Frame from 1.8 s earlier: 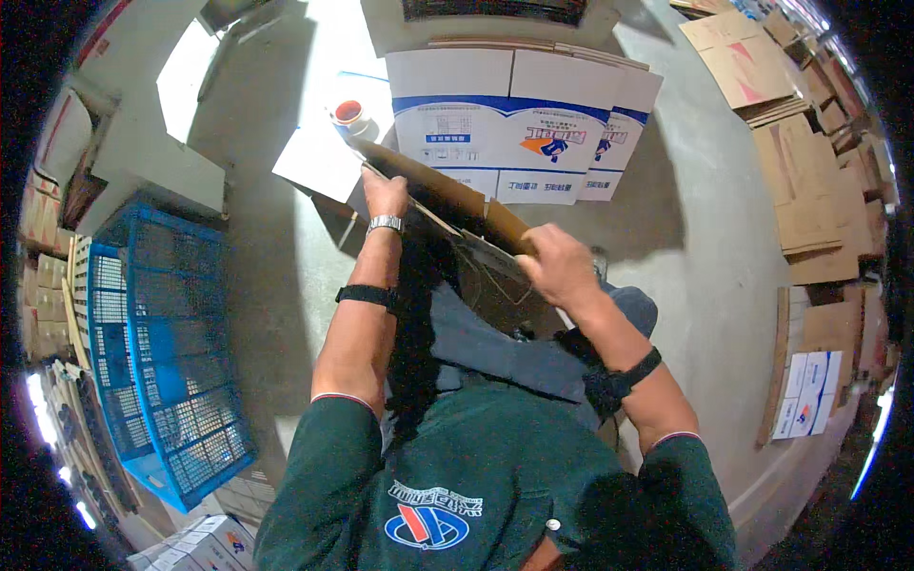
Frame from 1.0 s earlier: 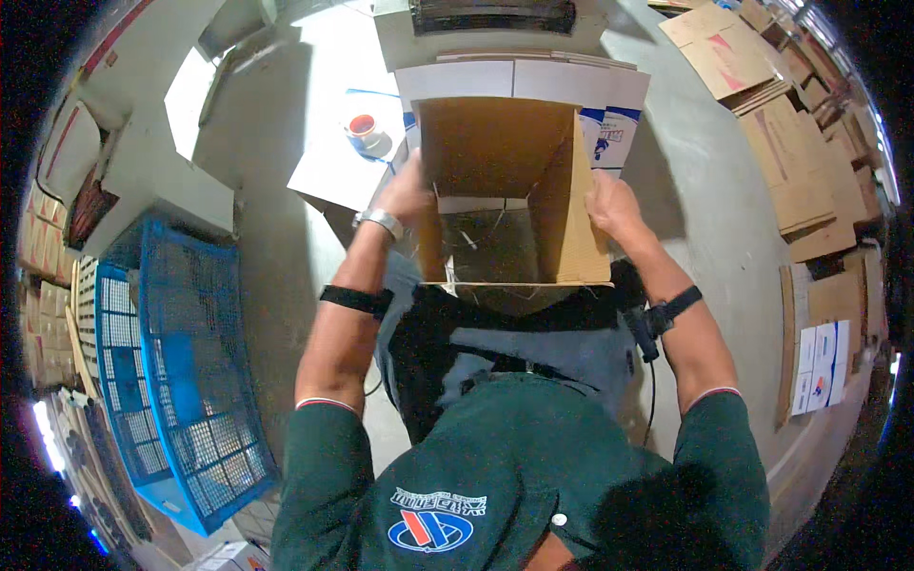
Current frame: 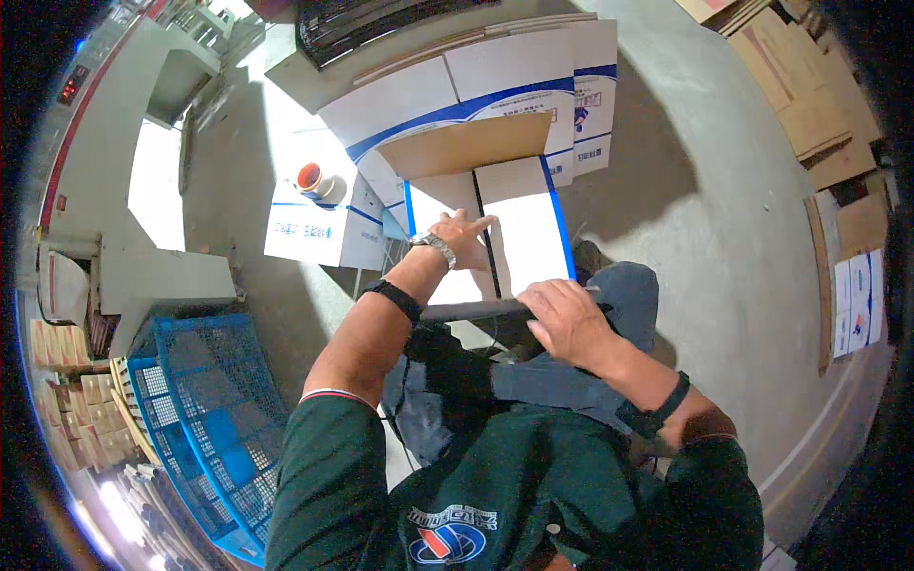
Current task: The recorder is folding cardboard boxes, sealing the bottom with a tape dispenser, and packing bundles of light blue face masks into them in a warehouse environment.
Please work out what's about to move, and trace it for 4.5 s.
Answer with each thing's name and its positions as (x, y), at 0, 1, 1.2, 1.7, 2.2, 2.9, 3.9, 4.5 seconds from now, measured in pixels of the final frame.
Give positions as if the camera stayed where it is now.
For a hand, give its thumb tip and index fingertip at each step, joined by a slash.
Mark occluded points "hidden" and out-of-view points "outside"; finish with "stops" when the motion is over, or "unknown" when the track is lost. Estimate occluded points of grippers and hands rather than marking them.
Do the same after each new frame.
white and blue cardboard box: (483, 228) (486, 255) (495, 250) (479, 252) stops
orange and blue tape dispenser: (317, 183) (317, 183) (317, 183) (308, 190) (304, 181) (444, 208) (486, 230) (492, 229)
left hand: (483, 271)/(492, 219) (476, 255)/(469, 222) (463, 224)/(454, 196) (302, 191)/(295, 213) (308, 196)/(307, 188) (464, 237)/(439, 235) (455, 226)/(465, 232) (382, 249)/(385, 254)
right hand: (533, 320)/(524, 297) (511, 250)/(514, 241) (514, 245)/(521, 242) (502, 253)/(507, 249) (502, 251)/(509, 245) (452, 243)/(463, 200) (505, 239)/(487, 212) (508, 234)/(495, 209)

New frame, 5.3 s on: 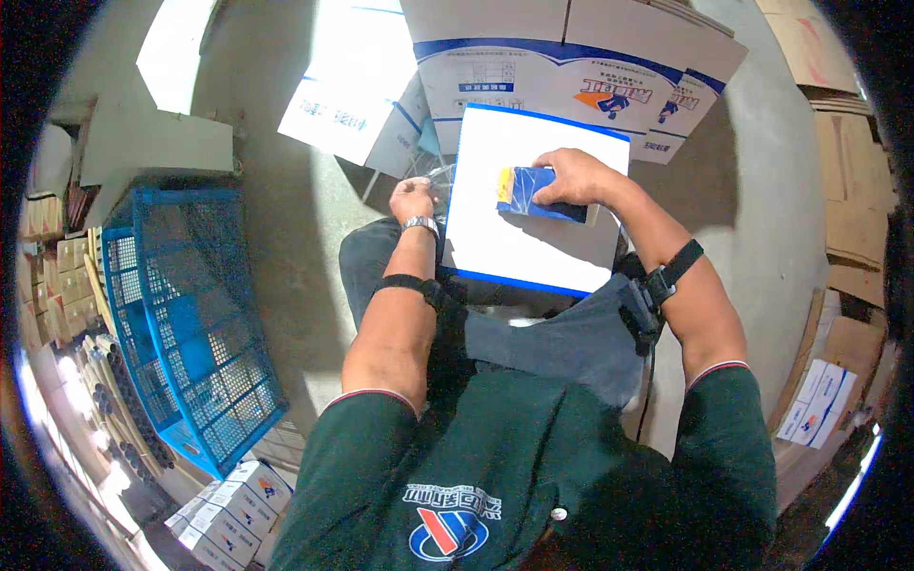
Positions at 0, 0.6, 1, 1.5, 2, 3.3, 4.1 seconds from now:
white and blue cardboard box: (536, 200) (535, 202) (539, 203) (539, 205) (536, 196) (712, 367) (712, 367)
orange and blue tape dispenser: (540, 193) (549, 195) (680, 235) (665, 236) (665, 234) (653, 417) (700, 384)
left hand: (424, 177)/(423, 179) (469, 169)/(451, 157) (464, 167)/(439, 150) (467, 168)/(442, 160) (467, 164)/(448, 166) (649, 248)/(663, 213) (491, 43)/(490, 1)
right hand: (538, 202)/(538, 172) (551, 209)/(545, 176) (688, 255)/(674, 216) (661, 244)/(660, 221) (625, 243)/(625, 240) (649, 421)/(671, 408) (680, 393)/(709, 384)

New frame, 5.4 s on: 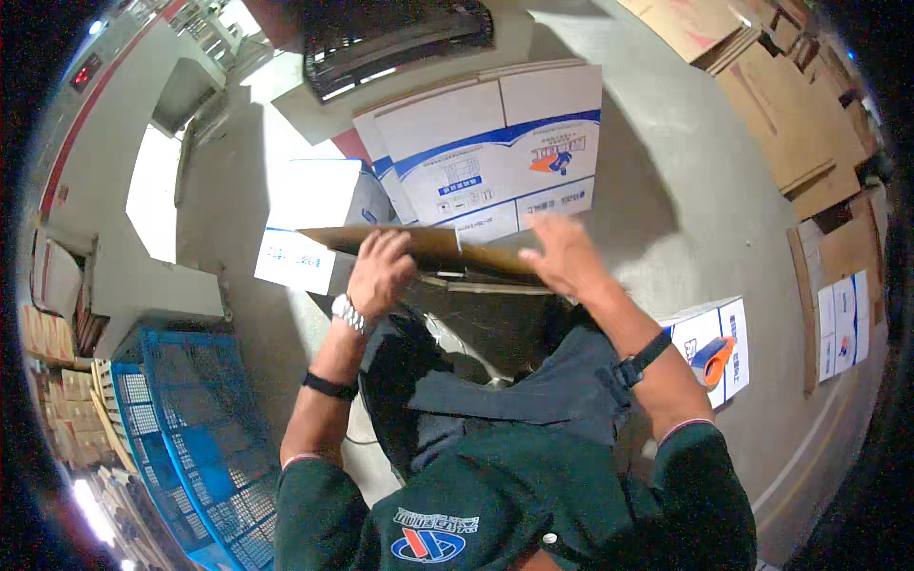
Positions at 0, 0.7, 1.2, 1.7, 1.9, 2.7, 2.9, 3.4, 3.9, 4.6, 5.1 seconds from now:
white and blue cardboard box: (450, 260) (433, 297) (471, 258) (481, 261) (475, 263) (474, 274) (480, 281) (504, 282) (505, 278) (507, 277) (499, 274)
orange and blue tape dispenser: (713, 360) (713, 360) (713, 360) (713, 360) (713, 360) (713, 360) (713, 360) (713, 360) (713, 348) (692, 258) (549, 271)
left hand: (406, 269)/(405, 266) (346, 284)/(324, 261) (420, 275)/(419, 248) (487, 294)/(473, 270) (474, 258)/(466, 245) (439, 253)/(422, 228) (442, 269)/(417, 240) (470, 263)/(476, 250) (500, 272)/(485, 234) (497, 269)/(491, 237) (494, 250)/(490, 242)
right hand: (526, 254)/(532, 224) (487, 291)/(492, 281) (520, 249)/(536, 232) (500, 296)/(499, 281) (537, 334)/(529, 315) (520, 280)/(555, 262) (524, 271)/(552, 257) (560, 268)/(582, 250) (711, 342)/(722, 331) (700, 263)/(700, 250) (566, 285)/(556, 253)

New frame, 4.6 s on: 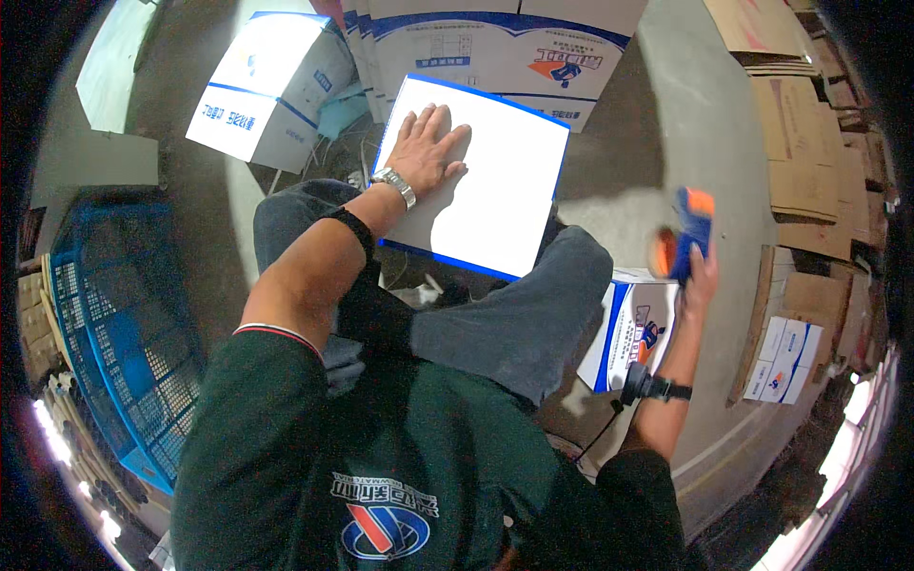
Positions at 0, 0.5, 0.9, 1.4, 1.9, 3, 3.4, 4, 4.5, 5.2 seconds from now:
white and blue cardboard box: (471, 177) (462, 171) (460, 171) (460, 171) (460, 171) (460, 174) (461, 173) (562, 145) (752, 327) (691, 362)
orange and blue tape dispenser: (685, 236) (527, 187) (525, 187) (498, 182) (466, 170) (612, 235) (559, 223) (659, 346) (718, 443) (673, 495)
left hand: (462, 165)/(465, 127) (465, 142)/(463, 132) (490, 162)/(497, 177) (375, 133)/(373, 144) (361, 132)/(360, 137) (389, 132)/(374, 118) (390, 132)/(377, 121) (485, 108)/(454, 54) (720, 274)/(755, 216) (578, 177)/(591, 140)
right hand: (692, 244)/(694, 230) (539, 207)/(537, 168) (536, 205)/(534, 168) (509, 193)/(509, 162) (470, 177)/(475, 149) (623, 251)/(618, 217) (558, 225)/(562, 215) (636, 225)/(649, 220) (714, 410)/(725, 407) (670, 494)/(685, 499)

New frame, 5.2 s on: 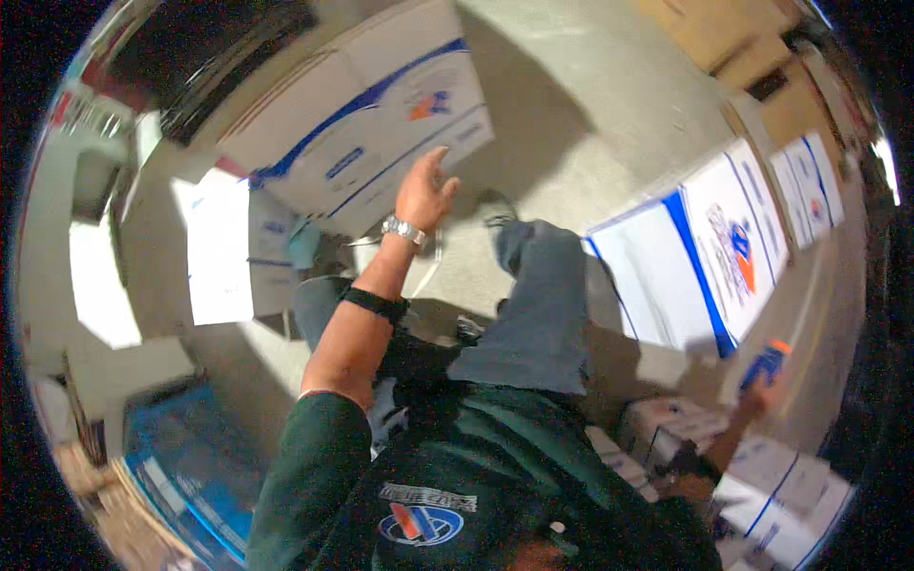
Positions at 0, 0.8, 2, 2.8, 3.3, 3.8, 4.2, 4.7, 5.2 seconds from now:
white and blue cardboard box: (371, 121) (335, 112) (296, 277) (334, 252) (353, 251) (371, 244) (354, 259) (376, 218) (412, 214)
orange and blue tape dispenser: (765, 367) (741, 238) stops
left hand: (454, 185)/(442, 151) (278, 134)/(269, 108) (275, 300)/(254, 285) (263, 265)/(250, 219) (292, 271)/(284, 227) (301, 260)/(298, 222) (289, 277)/(281, 233) (338, 244)/(324, 206) (422, 266)/(431, 220)
right hand: (760, 369)/(777, 363) (751, 229)/(771, 204) (430, 245)/(432, 232) (454, 209)/(448, 197) (476, 229)/(476, 197) (467, 224)/(456, 201) (459, 263)/(464, 240) (468, 213)/(471, 191) (450, 263)/(451, 231)

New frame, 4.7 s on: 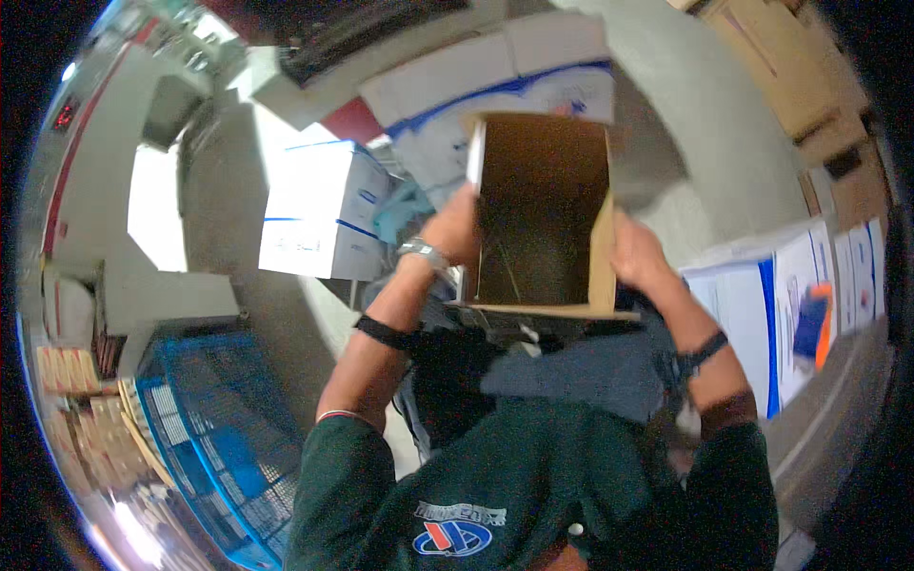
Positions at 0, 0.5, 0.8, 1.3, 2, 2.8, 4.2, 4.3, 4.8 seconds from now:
white and blue cardboard box: (543, 217) (561, 224) (541, 207) (562, 225) (551, 232) (540, 231) stops
orange and blue tape dispenser: (814, 324) (814, 324) (814, 324) (814, 324) (822, 339) (719, 217) (560, 226) stops
left hand: (486, 228)/(485, 188) (551, 274)/(569, 234) (530, 252)/(549, 219) (554, 130)/(559, 104) (532, 227)/(536, 203) (545, 232)/(537, 204) (435, 217)/(434, 224) (436, 219)/(435, 225) (456, 217)/(430, 213)
right hand: (613, 240)/(620, 221) (576, 280)/(582, 251) (641, 274)/(643, 254) (576, 304)/(583, 281) (788, 307)/(811, 292) (722, 238)/(730, 196) (569, 232)/(560, 207) (564, 231)/(558, 205) (559, 231)/(554, 207)

